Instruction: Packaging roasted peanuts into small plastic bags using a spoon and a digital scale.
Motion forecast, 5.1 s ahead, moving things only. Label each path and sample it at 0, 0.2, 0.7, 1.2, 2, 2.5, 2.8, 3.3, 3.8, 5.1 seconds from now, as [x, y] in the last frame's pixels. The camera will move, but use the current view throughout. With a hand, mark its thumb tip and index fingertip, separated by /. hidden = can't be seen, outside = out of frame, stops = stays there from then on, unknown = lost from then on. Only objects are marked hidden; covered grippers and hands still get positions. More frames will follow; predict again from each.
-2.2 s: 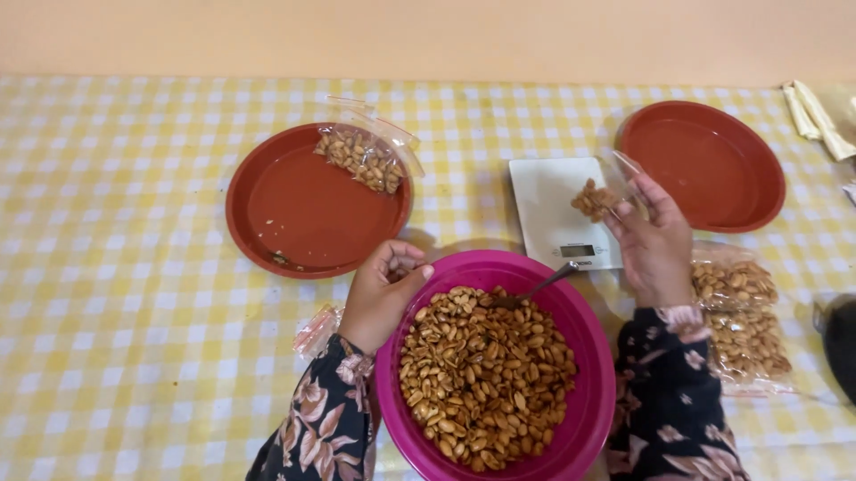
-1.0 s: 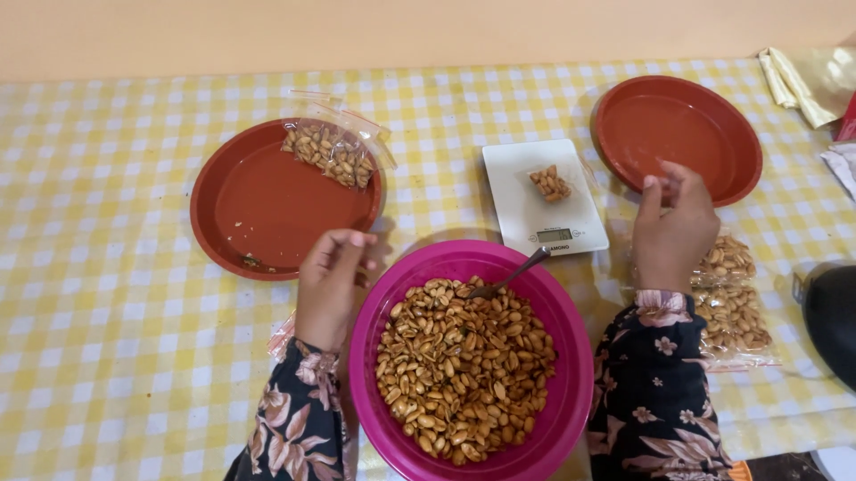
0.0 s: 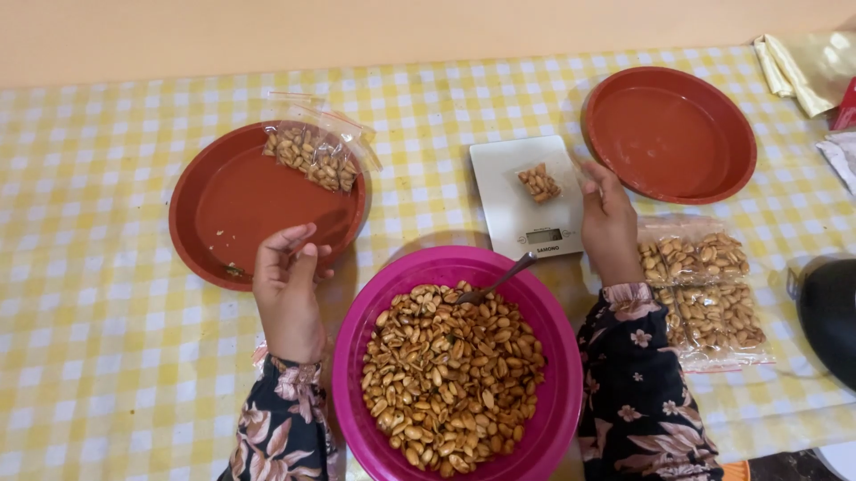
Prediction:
small clear zip bag of peanuts: [544, 182] [544, 182] [546, 183] [580, 175] [545, 182] [544, 183] [544, 183] [544, 183] [546, 183] [422, 298]
left hand: [310, 247]/[302, 230] [314, 248]/[307, 231] [314, 247]/[310, 234] [313, 248]/[312, 234] [317, 248]/[315, 234] [312, 248]/[311, 236] [311, 250]/[311, 237] [311, 251]/[312, 238] [311, 250]/[310, 238] [400, 295]/[407, 283]
right hand: [590, 178]/[586, 158] [584, 168]/[582, 158] [589, 174]/[580, 166] [598, 172]/[614, 152] [581, 175]/[580, 168] [615, 177]/[610, 164] [605, 176]/[597, 162] [601, 178]/[597, 168] [584, 184]/[595, 169] [433, 287]/[428, 291]

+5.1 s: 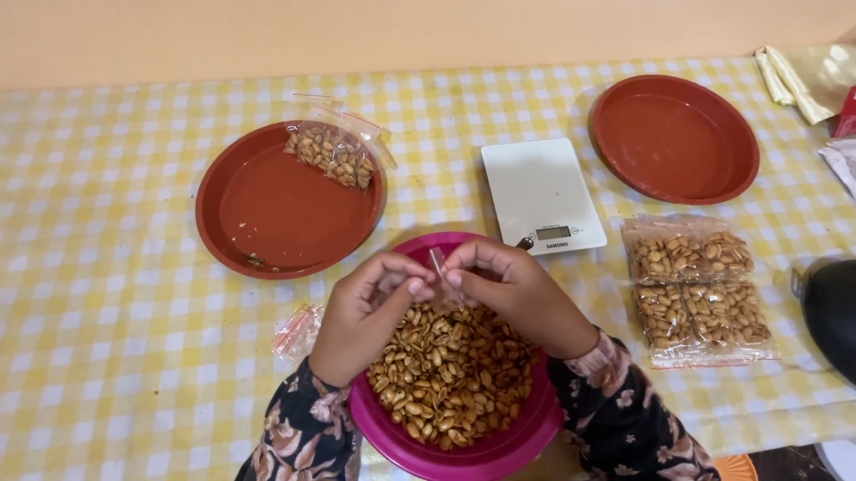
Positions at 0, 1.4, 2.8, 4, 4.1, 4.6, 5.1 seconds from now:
small clear zip bag of peanuts: [440, 282] [429, 291] [438, 294] [448, 317] [443, 302] [439, 302] [435, 288]
left hand: [419, 280]/[425, 269] [436, 298]/[427, 281] [441, 297]/[444, 294] [444, 321]/[440, 326] [431, 303]/[425, 316] [474, 327]/[448, 264] [452, 309]/[446, 250]
right hand: [450, 273]/[445, 277] [434, 328]/[436, 282] [446, 289]/[438, 293] [448, 311]/[451, 313] [451, 293]/[455, 288] [460, 291]/[459, 281] [463, 284]/[449, 272]

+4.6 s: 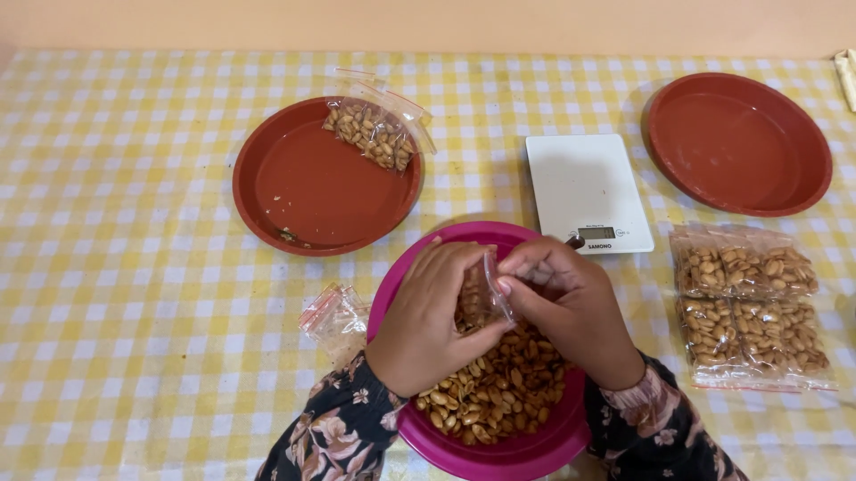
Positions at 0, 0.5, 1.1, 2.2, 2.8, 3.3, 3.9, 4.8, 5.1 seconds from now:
small clear zip bag of peanuts: [481, 294] [478, 278] [476, 291] [413, 252] [400, 243] [403, 245] stops
metal spoon: [571, 246] [571, 246] [571, 246] [534, 266] [499, 249] [491, 293] [511, 343] [498, 292] [498, 296]
left hand: [513, 323]/[492, 255] [494, 302]/[490, 240] [465, 283]/[501, 265] [394, 239]/[421, 199] [382, 234]/[399, 191] [382, 236]/[407, 195] [387, 240]/[403, 194] stops
right hand: [501, 284]/[502, 273] [507, 277]/[493, 263] [496, 289]/[473, 266] [536, 239]/[553, 249] [527, 240]/[520, 241] [510, 264]/[495, 278] [517, 298]/[516, 322] [525, 257]/[514, 276] [519, 257]/[510, 281]

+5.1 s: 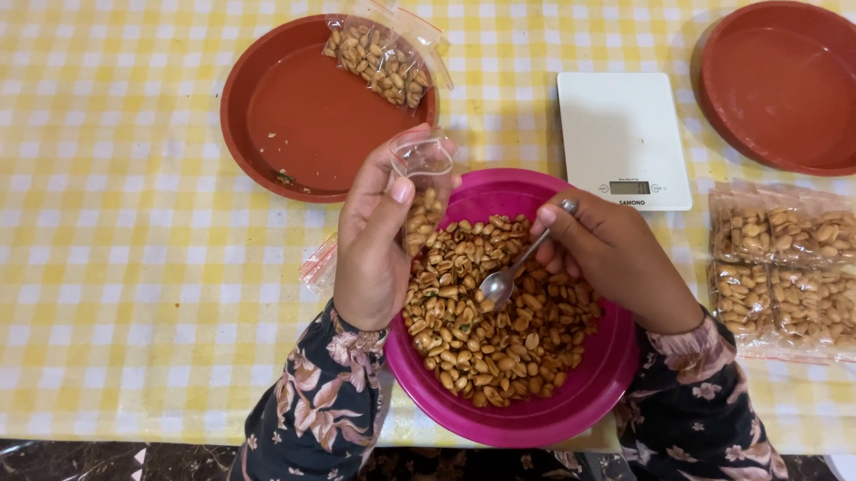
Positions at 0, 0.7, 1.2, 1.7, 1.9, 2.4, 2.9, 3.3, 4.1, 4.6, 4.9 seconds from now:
small clear zip bag of peanuts: [424, 195] [464, 203] [487, 223] [445, 189] [448, 194] stops
metal spoon: [527, 255] [566, 234] [605, 183] [557, 226] [516, 243] [516, 250] [512, 242] [513, 246] [517, 249] stops
left hand: [408, 182]/[424, 135] [472, 213]/[484, 156] [495, 235]/[503, 183] [446, 190]/[446, 138] [449, 194]/[450, 139] [453, 196]/[455, 140] stops
right hand: [546, 211]/[533, 237] [625, 165]/[600, 201] [703, 176]/[666, 185] [632, 175]/[598, 202] [556, 215]/[531, 226] [547, 205]/[530, 230] [550, 204]/[532, 224] [547, 218]/[529, 237] [574, 193]/[553, 230] [579, 192]/[557, 230] [563, 200]/[544, 229]

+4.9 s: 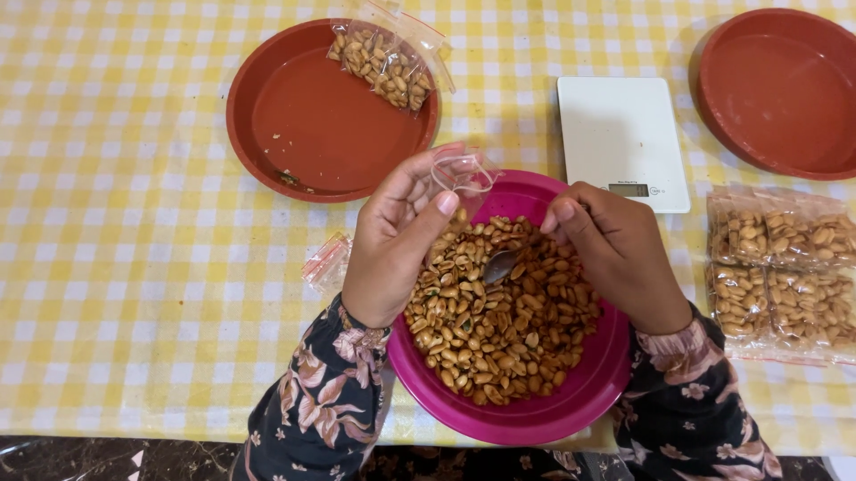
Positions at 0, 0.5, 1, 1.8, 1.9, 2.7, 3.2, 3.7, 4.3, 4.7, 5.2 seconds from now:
small clear zip bag of peanuts: [455, 198] [455, 197] [454, 198] [454, 197] [454, 197] [455, 197] [455, 198] [456, 199] [459, 200] [459, 200] [479, 207]
metal spoon: [524, 247] [520, 251] [518, 245] [515, 254] [520, 252] [526, 251] [521, 255] [512, 247] [510, 251] [512, 253] [576, 237]
left hand: [453, 194]/[461, 147] [453, 194]/[461, 147] [455, 194]/[462, 147] [453, 193]/[460, 147] [454, 192]/[461, 147] [454, 193]/[460, 147] [456, 194]/[462, 146] [456, 193]/[462, 147] [456, 195]/[462, 146] [455, 194]/[462, 146] [480, 218]/[490, 168]
right hand: [563, 201]/[544, 230] [547, 212]/[531, 233] [555, 201]/[537, 223] [542, 214]/[525, 235] [548, 210]/[531, 232] [553, 200]/[542, 230] [539, 224]/[530, 237] [540, 216]/[528, 232] [538, 221]/[520, 239] [541, 216]/[522, 239] [672, 181]/[625, 212]

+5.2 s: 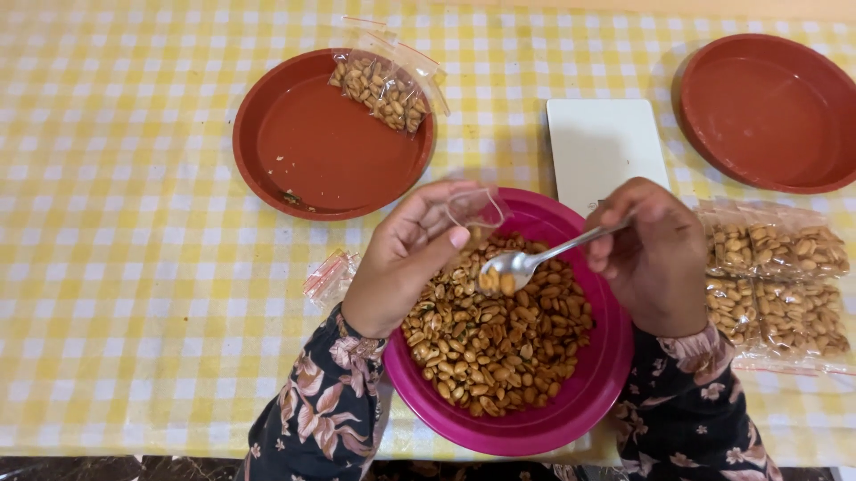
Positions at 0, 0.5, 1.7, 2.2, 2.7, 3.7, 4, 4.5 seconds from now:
small clear zip bag of peanuts: [469, 224] [479, 235] [479, 239] [502, 258] [511, 249] [623, 146] stops
metal spoon: [552, 251] [557, 206] [545, 237] [577, 218] stops
left hand: [471, 234]/[479, 188] [480, 240]/[493, 197] [473, 231]/[495, 213] [506, 275]/[506, 193] [510, 277]/[501, 253] [484, 241]/[478, 196] stops
right hand: [648, 198]/[607, 227] [667, 213]/[627, 214] [566, 196]/[572, 180] [528, 253]/[519, 244] [526, 251]/[515, 245] [649, 148]/[672, 137] [686, 148]/[697, 137] [721, 149]/[722, 138]

